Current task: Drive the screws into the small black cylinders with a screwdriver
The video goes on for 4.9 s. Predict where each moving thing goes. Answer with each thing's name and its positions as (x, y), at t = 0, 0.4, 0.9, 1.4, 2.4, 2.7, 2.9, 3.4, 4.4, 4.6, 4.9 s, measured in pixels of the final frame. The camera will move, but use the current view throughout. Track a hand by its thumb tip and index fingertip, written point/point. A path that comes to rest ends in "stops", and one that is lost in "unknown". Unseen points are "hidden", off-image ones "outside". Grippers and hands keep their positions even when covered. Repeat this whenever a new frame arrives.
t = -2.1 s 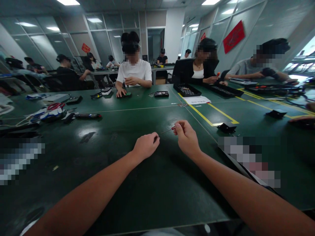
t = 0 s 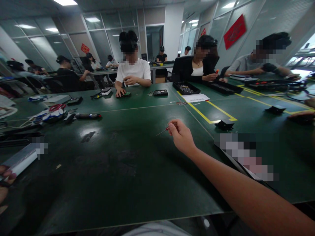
right hand: (170, 124)/(168, 127) (170, 124)/(168, 127) (169, 125)/(167, 127) (169, 125)/(168, 127) (171, 126)/(169, 125) (167, 128)/(166, 127) (164, 133)/(162, 132) (167, 130)/(163, 128) (167, 131)/(166, 127) (167, 127)/(167, 129) (176, 119)/(174, 125)

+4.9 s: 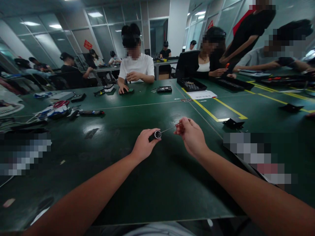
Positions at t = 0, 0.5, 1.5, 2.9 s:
small black cylinder: (155, 136) (155, 137) (150, 129) (157, 137)
small round metal insert: (158, 134) (159, 136) (167, 144) hidden
left hand: (158, 138)/(160, 130) (159, 139)/(161, 130) (154, 131)/(153, 122) (162, 141)/(162, 139)
right hand: (182, 116)/(179, 122) (175, 123)/(174, 126) (177, 121)/(176, 123) (177, 121)/(176, 123)

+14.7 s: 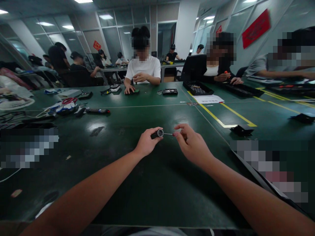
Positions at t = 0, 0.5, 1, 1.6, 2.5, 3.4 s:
small red-handled screwdriver: (174, 134) (174, 134) (174, 132) (181, 128) stops
small round metal insert: (160, 132) (161, 133) (161, 133) (163, 135) (165, 135) (166, 142)
left hand: (161, 138)/(163, 129) (161, 138)/(163, 129) (161, 138)/(164, 129) (163, 139)/(165, 130) (165, 140)/(166, 131) (156, 128)/(158, 127)
right hand: (175, 133)/(173, 130) (176, 134)/(176, 130) (177, 132)/(177, 130) (187, 122)/(185, 126) (184, 127)/(182, 128) (183, 126)/(182, 127)

